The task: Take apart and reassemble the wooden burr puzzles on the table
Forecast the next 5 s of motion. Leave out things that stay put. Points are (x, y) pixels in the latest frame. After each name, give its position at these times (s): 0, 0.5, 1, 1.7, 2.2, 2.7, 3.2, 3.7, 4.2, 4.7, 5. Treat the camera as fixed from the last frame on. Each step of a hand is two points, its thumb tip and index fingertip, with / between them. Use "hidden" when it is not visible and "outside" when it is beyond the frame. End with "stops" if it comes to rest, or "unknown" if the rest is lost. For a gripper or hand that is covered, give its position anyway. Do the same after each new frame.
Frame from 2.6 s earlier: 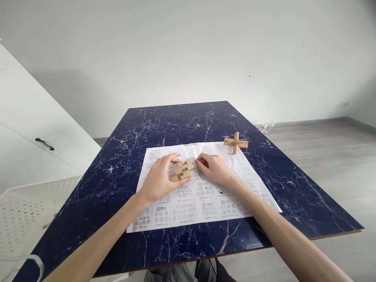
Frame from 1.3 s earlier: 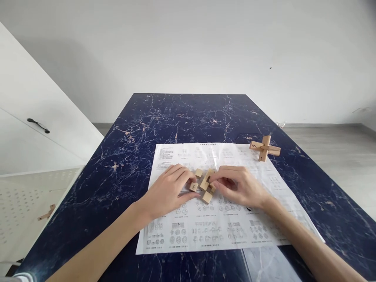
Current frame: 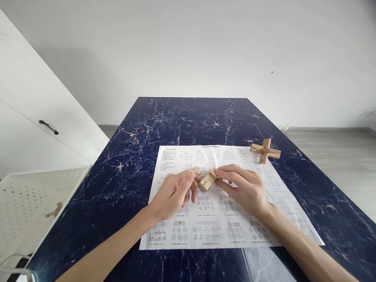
notched wooden block marked 1: (196, 174) (196, 174) (198, 185) (196, 190) (196, 193) (209, 179) (207, 177) (204, 181) (201, 191) (203, 195) (203, 201)
notched wooden block marked 3: (191, 161) (182, 154) (187, 166) (183, 161) (184, 159) (196, 176) (199, 176) (199, 175) (200, 180) (203, 184) (204, 188)
left hand: (195, 172)/(203, 192) (186, 158)/(190, 164) (182, 165)/(187, 170) (183, 161)/(188, 160) (186, 161)/(191, 159) (207, 186)/(204, 163) (208, 187)/(205, 162) (208, 190)/(206, 167) (201, 178)/(205, 177) (203, 180)/(205, 182) (203, 184)/(205, 187)
right hand: (216, 179)/(213, 178) (209, 184)/(204, 163) (203, 194)/(193, 186) (207, 191)/(195, 186) (203, 193)/(198, 186) (212, 182)/(212, 174) (212, 180)/(213, 174) (213, 179)/(214, 176) (212, 181)/(208, 182) (210, 188)/(210, 181) (210, 191)/(210, 184)

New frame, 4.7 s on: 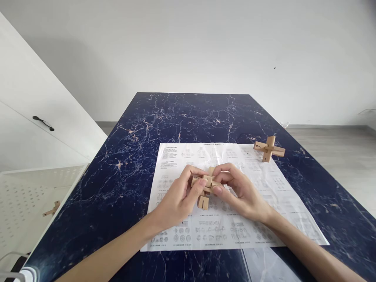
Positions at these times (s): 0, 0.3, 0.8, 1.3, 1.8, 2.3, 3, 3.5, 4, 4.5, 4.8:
notched wooden block marked 1: (205, 194) (205, 200) (206, 196) (204, 194) (202, 196) (205, 195) (209, 184) (195, 169) stops
notched wooden block marked 2: (212, 172) (212, 172) (212, 172) (212, 172) (212, 172) (212, 172) (213, 177) (214, 179) (225, 174) (216, 175) (216, 175)
notched wooden block marked 3: (206, 183) (207, 188) (210, 188) (207, 187) (206, 188) (207, 186) (208, 178) (194, 165) stops
left hand: (207, 180)/(209, 181) (207, 184)/(209, 187) (208, 176)/(210, 185) (207, 176)/(202, 188) (208, 177)/(202, 190) (208, 179)/(204, 189) (222, 203)/(213, 174) (209, 182)/(196, 160) stops
right hand: (214, 188)/(213, 181) (214, 190)/(213, 184) (216, 186)/(212, 178) (213, 190)/(211, 185) (213, 194)/(211, 187) (214, 190)/(212, 185) (216, 181)/(215, 173) (209, 192)/(210, 169) (230, 178)/(215, 165) (220, 169)/(214, 180) (222, 166)/(208, 172)

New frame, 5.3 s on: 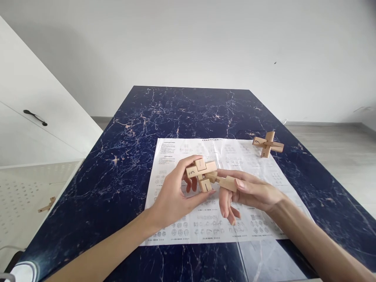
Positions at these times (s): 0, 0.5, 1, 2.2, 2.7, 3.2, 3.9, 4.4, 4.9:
notched wooden block marked 1: (203, 175) (209, 183) (210, 186) (209, 181) (210, 187) (211, 190) (232, 145) (258, 142) (285, 173)
notched wooden block marked 2: (223, 182) (219, 186) (217, 186) (211, 176) (212, 181) (215, 190) (232, 145) (257, 139) (285, 173)
notched wooden block marked 3: (201, 169) (207, 176) (208, 179) (205, 174) (207, 178) (206, 189) (232, 145) (258, 144) (285, 173)
left hand: (214, 192)/(204, 160) (212, 196)/(211, 166) (218, 198)/(214, 170) (218, 203)/(209, 170) (222, 211)/(213, 179) (215, 206)/(213, 175) (212, 190)/(206, 156) (210, 187)/(208, 163) (210, 186)/(210, 167)
right hand: (235, 181)/(204, 180) (221, 195)/(203, 182) (215, 193)/(202, 185) (217, 175)/(212, 178) (216, 181)/(221, 192) (214, 174)/(229, 197) (238, 152)/(238, 163) (256, 142)/(252, 143) (243, 150)/(245, 153)

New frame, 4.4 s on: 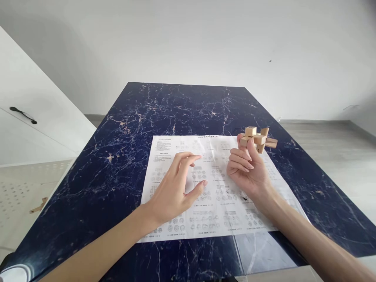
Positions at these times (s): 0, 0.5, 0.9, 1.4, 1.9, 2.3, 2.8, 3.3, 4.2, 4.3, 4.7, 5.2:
notched wooden block marked 1: (252, 139) (277, 168) stops
notched wooden block marked 2: (251, 136) (277, 168) stops
notched wooden block marked 3: (252, 140) (277, 168) stops
left hand: (205, 182)/(203, 159) (205, 181)/(205, 163) (204, 181)/(207, 167) (203, 182)/(206, 169) (204, 182)/(207, 169) (203, 182)/(207, 169) (189, 173)/(191, 181) (184, 167)/(180, 178) (187, 170)/(190, 165) (188, 171)/(191, 167) (185, 165)/(186, 171) (171, 159)/(166, 165)
right hand: (250, 138)/(247, 139) (237, 146)/(239, 148) (235, 147)/(239, 152) (236, 147)/(239, 151) (236, 147)/(240, 151) (237, 146)/(240, 151) (235, 146)/(237, 150) (220, 154)/(220, 164) (200, 175)/(205, 181) (199, 175)/(204, 182) (196, 179)/(200, 186) (197, 182)/(198, 189)

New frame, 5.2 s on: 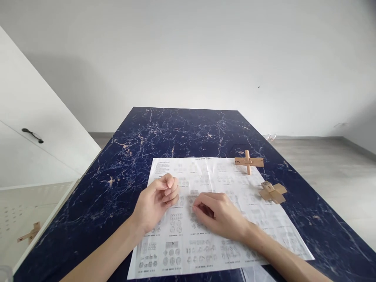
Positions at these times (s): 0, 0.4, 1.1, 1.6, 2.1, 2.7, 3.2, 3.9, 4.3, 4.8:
wooden cross puzzle of flat slats: (248, 162) (248, 162) (248, 162) (249, 160) (244, 158) (219, 169) (209, 192) (209, 231) (208, 236) (208, 235)
left hand: (171, 186)/(167, 192) (172, 184)/(168, 190) (173, 184)/(171, 189) (174, 184)/(171, 189) (173, 183)/(172, 189) (172, 182)/(172, 189) (175, 183)/(176, 191) outside/(213, 196) outside/(219, 209) outside/(214, 208)
right hand: (196, 208)/(198, 215) (212, 178)/(213, 188) (250, 157)/(242, 161) (249, 158)/(243, 158) (243, 158)/(243, 165) (221, 178)/(220, 195) (215, 211)/(218, 224) (226, 260)/(226, 255) (227, 266)/(225, 261) (226, 262)/(219, 260)

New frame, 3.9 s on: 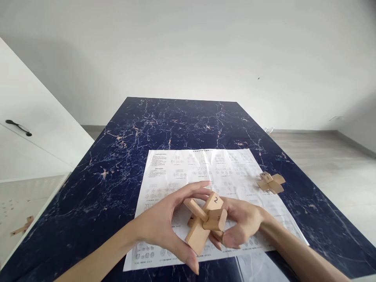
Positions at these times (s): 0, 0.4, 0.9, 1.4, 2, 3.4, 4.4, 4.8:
wooden cross puzzle of flat slats: (206, 222) (206, 226) (205, 225) (204, 224) (201, 218) (192, 182) (183, 165) (190, 170)
flat slotted wooden slat: (203, 224) (203, 230) (203, 229) (201, 228) (199, 223) (200, 188) (204, 166) (200, 187)
left hand: outside/(210, 187) outside/(217, 200) outside/(212, 199) outside/(212, 199) (195, 275)/(208, 194) (194, 193)/(190, 171) (181, 172)/(185, 172) (187, 178)/(192, 176)
right hand: (224, 251)/(223, 245) (225, 257)/(222, 252) (224, 252)/(217, 250) (223, 251)/(218, 252) (220, 237)/(218, 243) (203, 188)/(203, 202) (210, 171)/(213, 188) (208, 177)/(215, 186)

